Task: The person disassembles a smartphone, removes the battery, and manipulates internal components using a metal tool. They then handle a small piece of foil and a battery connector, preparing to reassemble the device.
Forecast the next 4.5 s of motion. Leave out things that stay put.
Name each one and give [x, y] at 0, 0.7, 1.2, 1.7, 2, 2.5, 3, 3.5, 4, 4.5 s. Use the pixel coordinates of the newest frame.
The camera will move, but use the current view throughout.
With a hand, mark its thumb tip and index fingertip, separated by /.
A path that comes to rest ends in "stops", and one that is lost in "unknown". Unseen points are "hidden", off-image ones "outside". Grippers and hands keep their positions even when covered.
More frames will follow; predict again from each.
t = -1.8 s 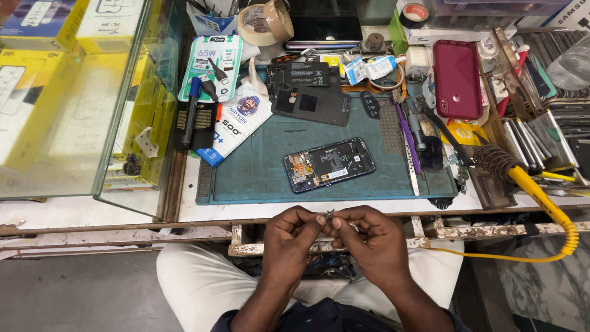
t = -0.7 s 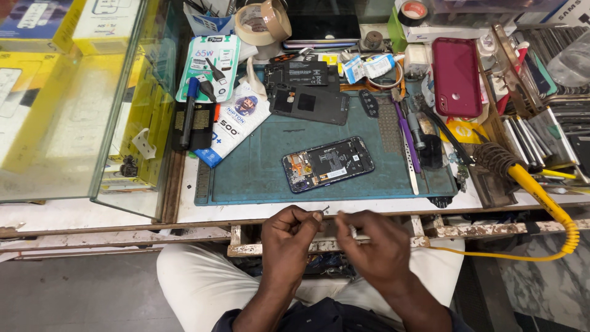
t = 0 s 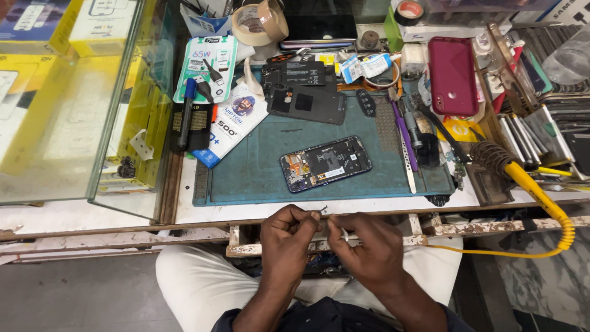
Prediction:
tiny dark phone component: [323, 209] [326, 210] [325, 211] [325, 210] [326, 210] [325, 212] [329, 213] [332, 220] stops
small crumpled foil glue tube: [343, 231] [350, 222] [346, 226] [348, 230] [347, 230] [352, 222] [360, 218] [356, 221] stops
left hand: [316, 215]/[317, 221] [317, 218]/[318, 222] [315, 216]/[315, 223] [316, 216]/[317, 223] [316, 217]/[316, 222] [317, 216]/[315, 223] [319, 219]/[321, 223] [324, 226]/[327, 219] stops
right hand: [331, 225]/[339, 220] [333, 219]/[341, 215] [335, 222]/[344, 217] [335, 221]/[342, 216] [333, 221]/[341, 215] [337, 218]/[343, 211] [345, 216]/[337, 204] [342, 225]/[338, 216] stops

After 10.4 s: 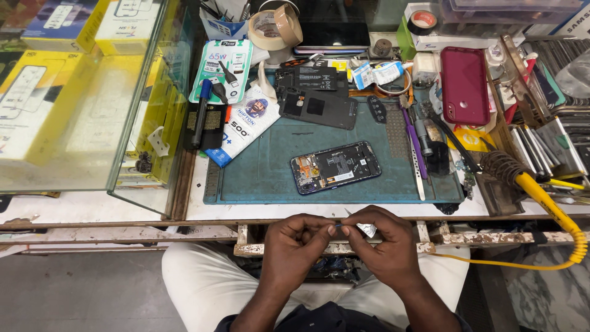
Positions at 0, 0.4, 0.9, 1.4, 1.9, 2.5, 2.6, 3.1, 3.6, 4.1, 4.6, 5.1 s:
tiny dark phone component: [338, 225] [339, 224] [337, 214] stops
small crumpled foil glue tube: [366, 229] [370, 232] [389, 223] [373, 222] [363, 223] [361, 223] [357, 228] [357, 224] [356, 226] [358, 226] [360, 220] [356, 228]
left hand: [331, 229]/[333, 227] [334, 229]/[331, 222] [330, 222]/[327, 217] [331, 221]/[328, 215] [327, 235]/[332, 218] stops
right hand: [347, 230]/[347, 221] [350, 228]/[350, 218] [371, 215]/[365, 204] [359, 221]/[359, 211] [350, 219]/[351, 213] [350, 221]/[349, 213] [348, 222]/[348, 216] [347, 222]/[347, 215] [346, 221]/[347, 216] [347, 221]/[348, 215] [350, 220]/[350, 212] [347, 225]/[349, 218]

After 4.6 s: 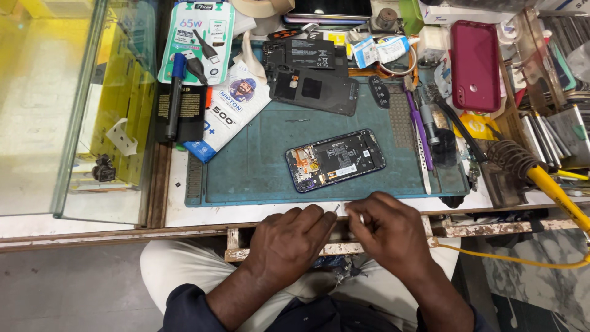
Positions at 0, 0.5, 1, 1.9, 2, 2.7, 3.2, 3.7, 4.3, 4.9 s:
small crumpled foil glue tube: [360, 219] [356, 227] stops

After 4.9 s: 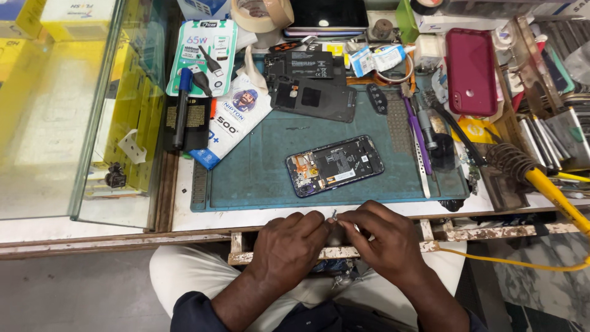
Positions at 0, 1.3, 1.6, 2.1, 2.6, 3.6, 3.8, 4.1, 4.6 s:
tiny dark phone component: [335, 214] [333, 214] [333, 216] [332, 216] [336, 220] [339, 257] [338, 255] [343, 247] [341, 247]
small crumpled foil glue tube: [356, 229] [353, 226] [351, 234] [353, 235] [368, 219] [398, 187] stops
left hand: [323, 236]/[327, 228] [318, 242]/[328, 225] [318, 241]/[325, 228] [323, 238]/[325, 229] [330, 229]/[326, 227] [335, 263]/[334, 256] [327, 259]/[331, 254] [333, 248]/[335, 240] [332, 248]/[332, 243]
right hand: [344, 227]/[341, 218] [343, 224]/[341, 216] [341, 230]/[339, 222] [343, 231]/[342, 223] [386, 187]/[387, 178] [344, 263]/[349, 257] [348, 259]/[351, 255] [354, 247]/[353, 245] [355, 247]/[348, 246]

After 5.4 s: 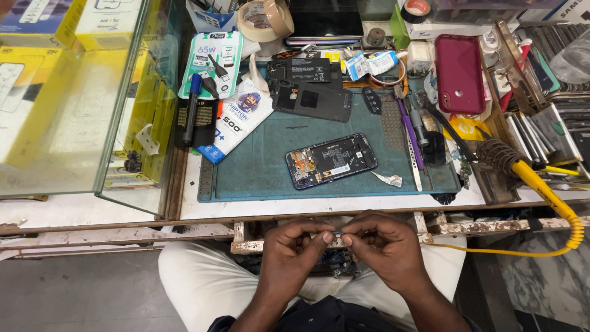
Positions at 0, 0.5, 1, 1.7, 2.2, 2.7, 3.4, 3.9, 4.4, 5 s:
tiny dark phone component: [337, 235] [338, 235] [337, 235] [337, 232] [337, 232] [334, 238] [355, 208] [356, 186] [356, 182] hidden
left hand: [329, 238]/[331, 230] [330, 240]/[331, 231] [331, 240]/[332, 232] [330, 235]/[331, 230] [328, 235]/[331, 231] [328, 237]/[328, 236] [307, 223]/[307, 224] [297, 214]/[296, 214] [296, 214]/[294, 216] [300, 219]/[300, 217]
right hand: [349, 240]/[346, 231] [348, 242]/[346, 231] [346, 240]/[346, 230] [347, 239]/[347, 228] [348, 239]/[348, 229] [343, 245]/[344, 237] [362, 213]/[361, 207] [362, 191]/[363, 186] [363, 186]/[364, 182] [362, 122]/[362, 111]

